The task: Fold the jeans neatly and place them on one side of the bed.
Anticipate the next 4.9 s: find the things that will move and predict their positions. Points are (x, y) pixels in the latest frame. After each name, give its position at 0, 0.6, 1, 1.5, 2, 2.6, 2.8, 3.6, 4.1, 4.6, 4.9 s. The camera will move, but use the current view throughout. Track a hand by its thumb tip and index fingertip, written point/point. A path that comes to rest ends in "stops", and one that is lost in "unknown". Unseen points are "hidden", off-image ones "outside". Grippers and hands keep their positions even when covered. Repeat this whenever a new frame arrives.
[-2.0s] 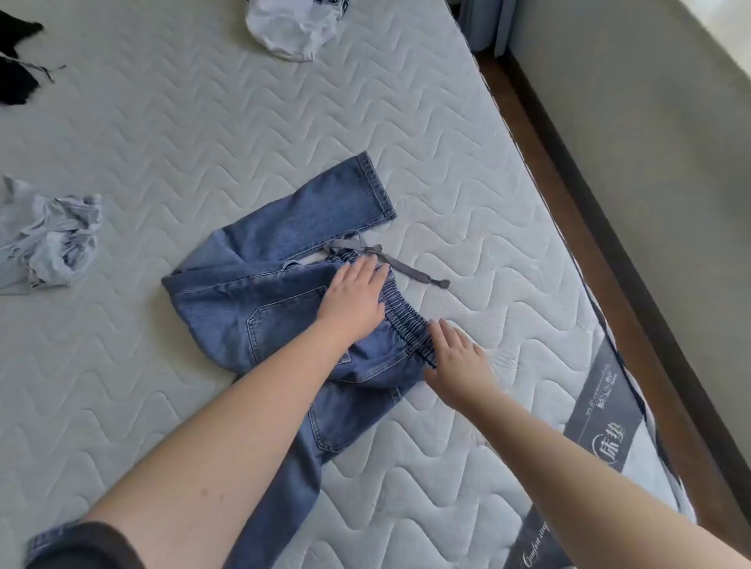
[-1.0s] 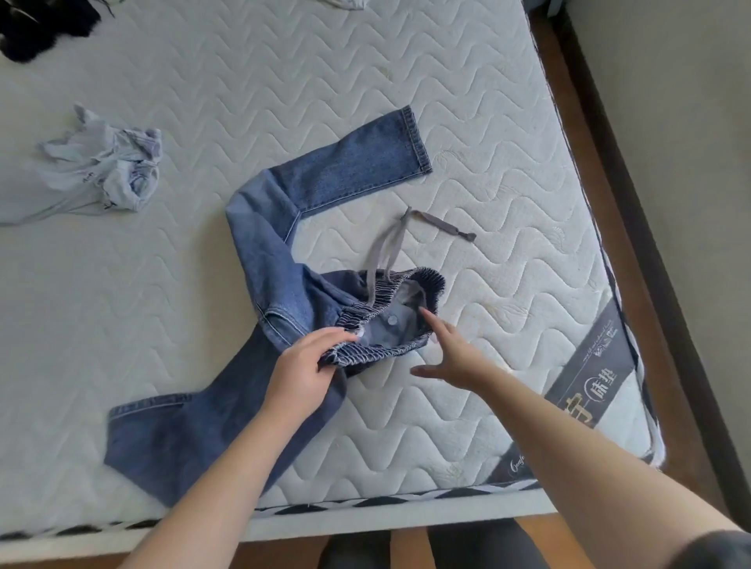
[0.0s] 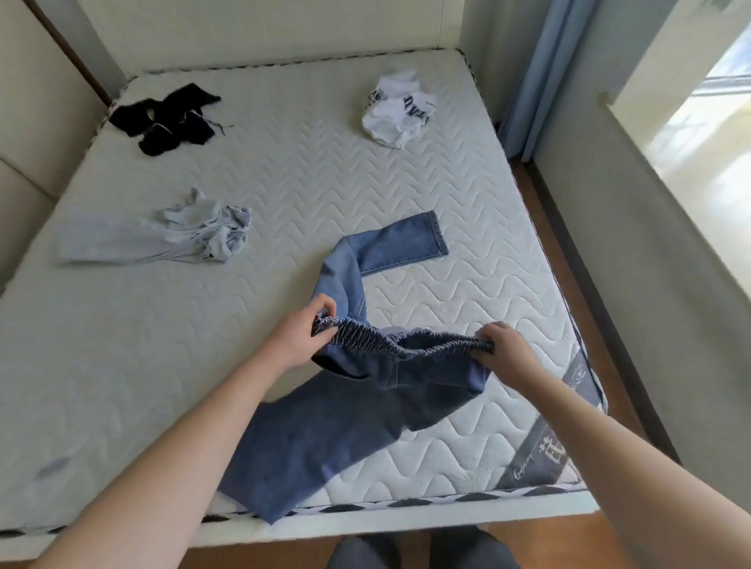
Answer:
blue jeans: (370, 393) (425, 304) (434, 165) (449, 129) (445, 236) (441, 292) (446, 298) (474, 318) (471, 334) (471, 339) (451, 341)
left hand: (334, 331)/(330, 320) (293, 124)/(319, 93) outside outside outside outside outside (382, 87)/(396, 69) (363, 162)/(351, 141) (381, 192)/(374, 178) (371, 173)/(374, 176)
right hand: (476, 353)/(476, 343) (545, 172)/(557, 154) outside outside outside (533, 72)/(513, 20) (490, 61)/(476, 0) (526, 94)/(568, 43) (479, 158)/(519, 119) (468, 175)/(504, 146) (469, 207)/(496, 144)

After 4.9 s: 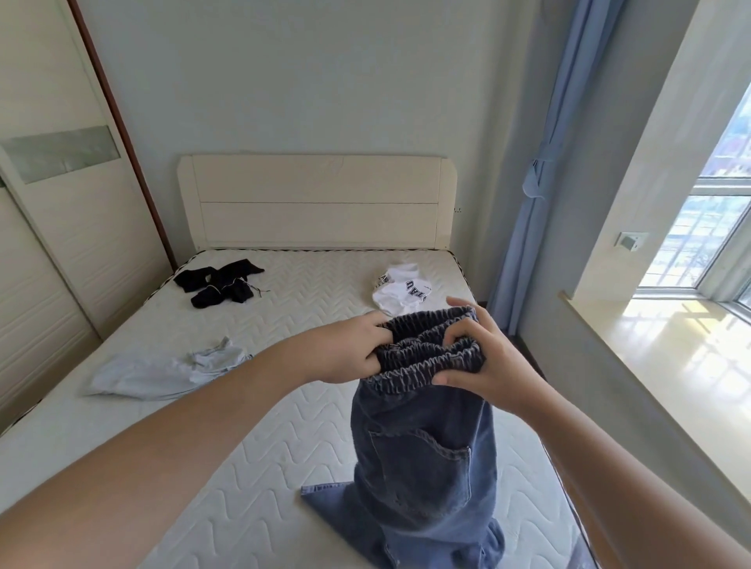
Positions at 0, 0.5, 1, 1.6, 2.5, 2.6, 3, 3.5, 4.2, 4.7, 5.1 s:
blue jeans: (425, 481) (424, 477) (423, 471) (428, 471) (375, 456) (375, 456) (361, 458) (353, 474) (381, 506) (313, 517) (108, 442)
left hand: (375, 356)/(377, 357) (368, 362)/(379, 343) (379, 338)/(372, 330) (380, 324)/(382, 318) (391, 333)/(397, 308) (389, 336)/(391, 305) (360, 335)/(366, 302) (343, 336)/(339, 306) (374, 340)/(376, 307) (293, 414)/(296, 354) (121, 399)/(113, 349)
right hand: (429, 382)/(442, 349) (435, 363)/(453, 340) (436, 354)/(458, 336) (449, 333)/(460, 310) (402, 317)/(416, 296) (405, 309)/(418, 298) (393, 301)/(407, 295) (390, 317)/(406, 301) (410, 359)/(414, 307) (317, 354)/(334, 337) (74, 219)/(114, 205)

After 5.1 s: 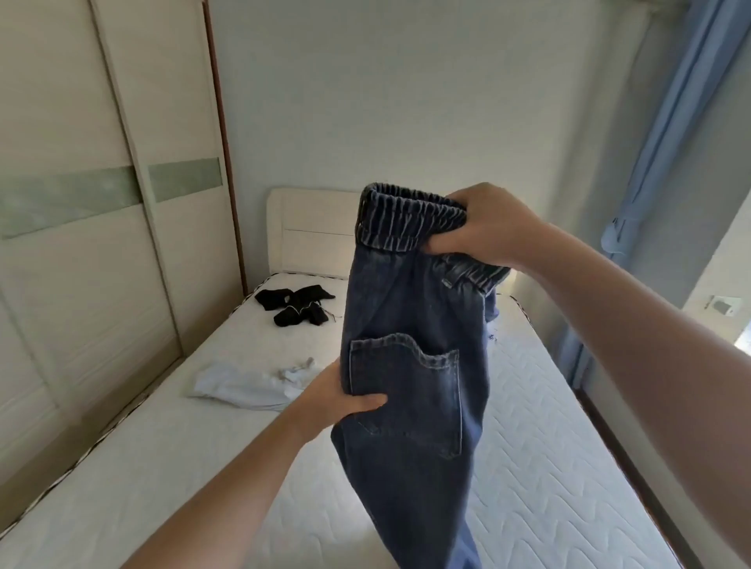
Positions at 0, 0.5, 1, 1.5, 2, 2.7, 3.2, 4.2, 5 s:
blue jeans: (411, 428) (277, 357) (277, 455) (324, 514) (400, 563) outside outside outside outside
left hand: (392, 395)/(376, 352) (226, 333)/(231, 317) (242, 413)/(249, 404) (305, 431)/(310, 434) (404, 480)/(404, 490) (473, 511)/(470, 509) (485, 563)/(486, 542) outside outside
right hand: (423, 247)/(438, 238) (414, 185)/(427, 181) (447, 387)/(455, 380) (494, 523)/(497, 514) outside outside outside outside outside

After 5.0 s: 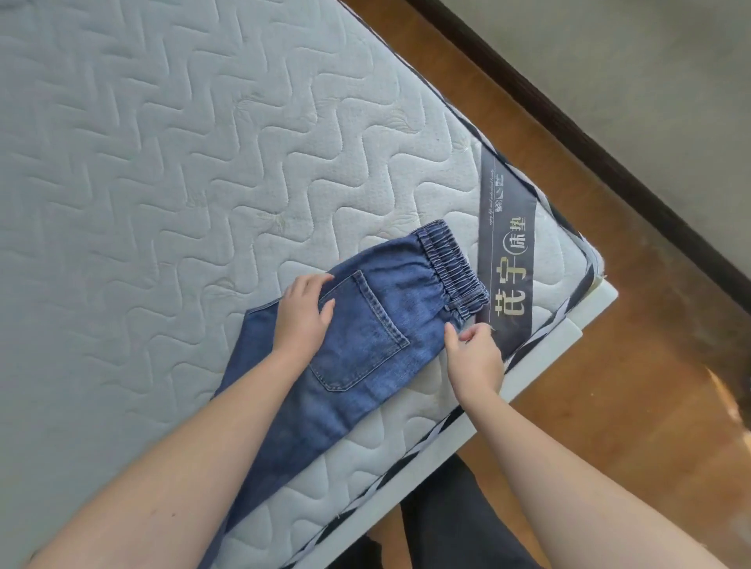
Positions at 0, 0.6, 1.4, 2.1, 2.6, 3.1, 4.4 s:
blue jeans: (311, 393) (261, 415) (213, 471) (249, 428) (256, 422) (263, 411) (157, 542)
left hand: (330, 302)/(329, 281) (178, 484)/(156, 459) outside (203, 516)/(182, 483) (211, 445)/(216, 436) (182, 498)/(160, 471) outside
right hand: (450, 324)/(463, 340) (251, 461)/(256, 442) (171, 532)/(165, 534) (263, 407)/(292, 381) (270, 409)/(266, 418) (326, 414)/(320, 413) outside

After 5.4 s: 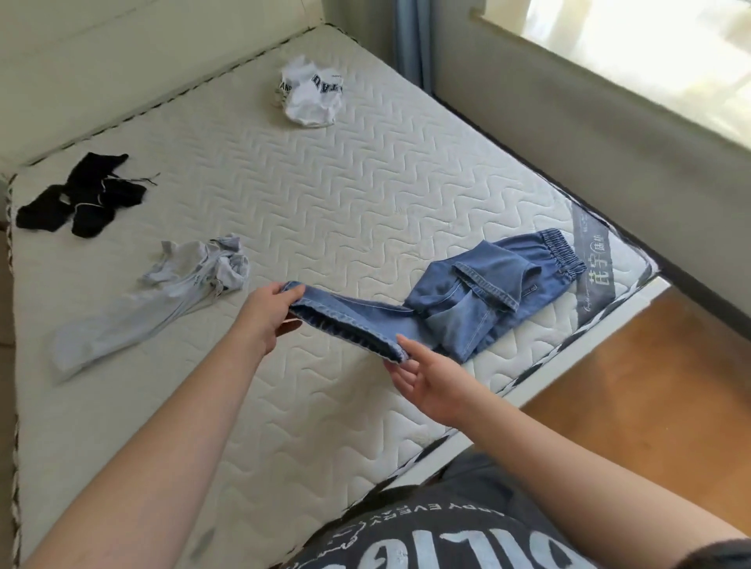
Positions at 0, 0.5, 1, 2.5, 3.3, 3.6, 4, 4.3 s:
blue jeans: (452, 305) (384, 339) (356, 345) (407, 326) (422, 317) stops
left hand: (303, 286)/(302, 289) (231, 354)/(226, 362) (202, 379)/(206, 377) (342, 354)/(347, 351) (378, 307)/(377, 311) (371, 307)/(373, 306) (396, 297)/(400, 299) (395, 294)/(391, 294)
right hand: (394, 340)/(387, 347) (264, 444)/(263, 455) (219, 443)/(214, 461) (403, 380)/(410, 377) (432, 360)/(429, 376) (433, 362)/(429, 374) (446, 332)/(457, 336) (445, 360)/(451, 361)

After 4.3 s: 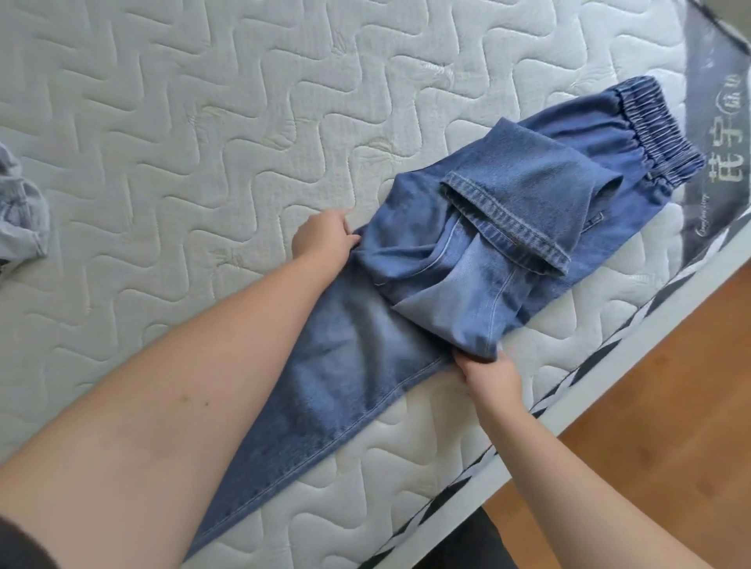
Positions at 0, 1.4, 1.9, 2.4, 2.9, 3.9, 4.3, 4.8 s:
blue jeans: (422, 282) (375, 341) (268, 443) (263, 442) (268, 411) (236, 440) (205, 451) (116, 474)
left hand: (354, 236)/(347, 237) (280, 381)/(273, 379) (80, 500)/(79, 489) (103, 498)/(101, 492) (97, 457)/(97, 462) (89, 492)/(87, 487) (122, 548)/(107, 546) (120, 557)/outside
right hand: (456, 351)/(467, 352) (277, 463)/(292, 443) outside (207, 545)/(222, 545) (206, 537)/(220, 534) (173, 531)/(172, 538) (81, 487)/(69, 450) (80, 459)/(77, 452)

